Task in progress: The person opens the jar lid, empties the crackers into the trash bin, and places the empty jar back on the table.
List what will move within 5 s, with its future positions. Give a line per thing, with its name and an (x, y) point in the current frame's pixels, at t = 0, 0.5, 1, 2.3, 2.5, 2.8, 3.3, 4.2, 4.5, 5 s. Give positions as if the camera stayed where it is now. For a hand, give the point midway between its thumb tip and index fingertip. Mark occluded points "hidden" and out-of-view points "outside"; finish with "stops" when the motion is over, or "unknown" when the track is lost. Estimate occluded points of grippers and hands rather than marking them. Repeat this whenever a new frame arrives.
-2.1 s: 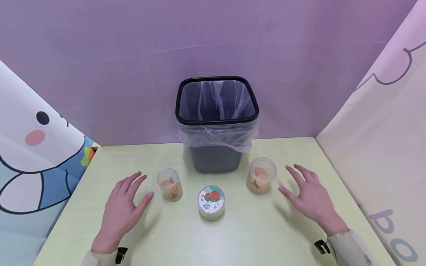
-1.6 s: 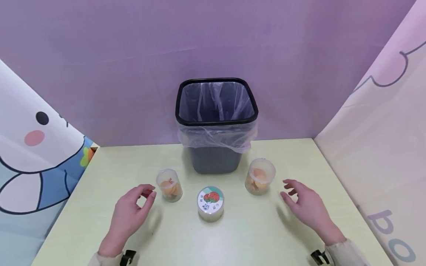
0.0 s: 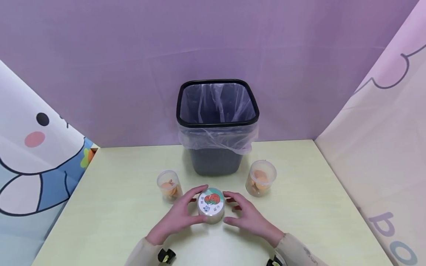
right hand: (221, 206) (215, 206) stops

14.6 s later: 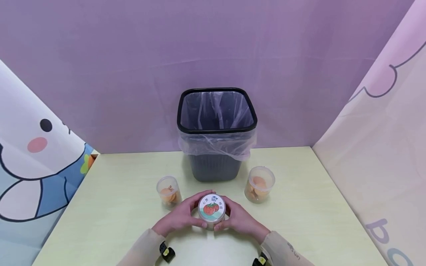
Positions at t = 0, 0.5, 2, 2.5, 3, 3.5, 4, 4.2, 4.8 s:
round lid with tomato label: (212, 208) (211, 207) (211, 207) (211, 207) (212, 206) (210, 205) (199, 203) (195, 204) (182, 213)
left hand: (209, 207) (210, 208) (209, 207) (211, 207) (212, 208) (210, 206) (200, 203) (195, 205) (181, 214)

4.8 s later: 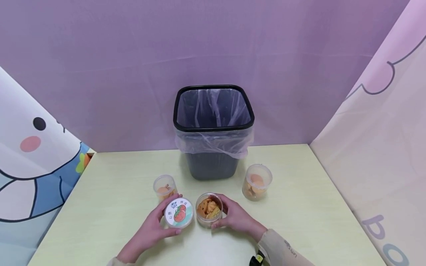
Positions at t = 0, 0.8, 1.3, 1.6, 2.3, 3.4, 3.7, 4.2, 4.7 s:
round lid with tomato label: (179, 212) (183, 220) (185, 227) stops
left hand: (178, 213) (184, 221) (184, 223) (184, 221) (182, 205) (175, 138) (180, 130) (182, 117) (182, 116)

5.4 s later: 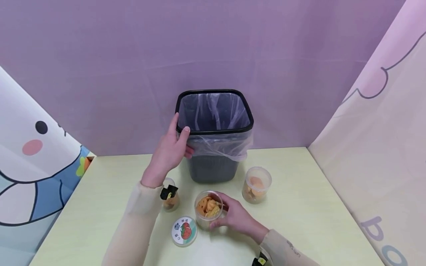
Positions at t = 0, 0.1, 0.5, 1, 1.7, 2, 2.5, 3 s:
clear plastic jar of crackers: (209, 209) (210, 206) (222, 192) (247, 173) (269, 147) (275, 133) (271, 113) (261, 101)
right hand: (208, 209) (209, 206) (220, 193) (245, 173) (267, 146) (273, 131) (270, 111) (260, 100)

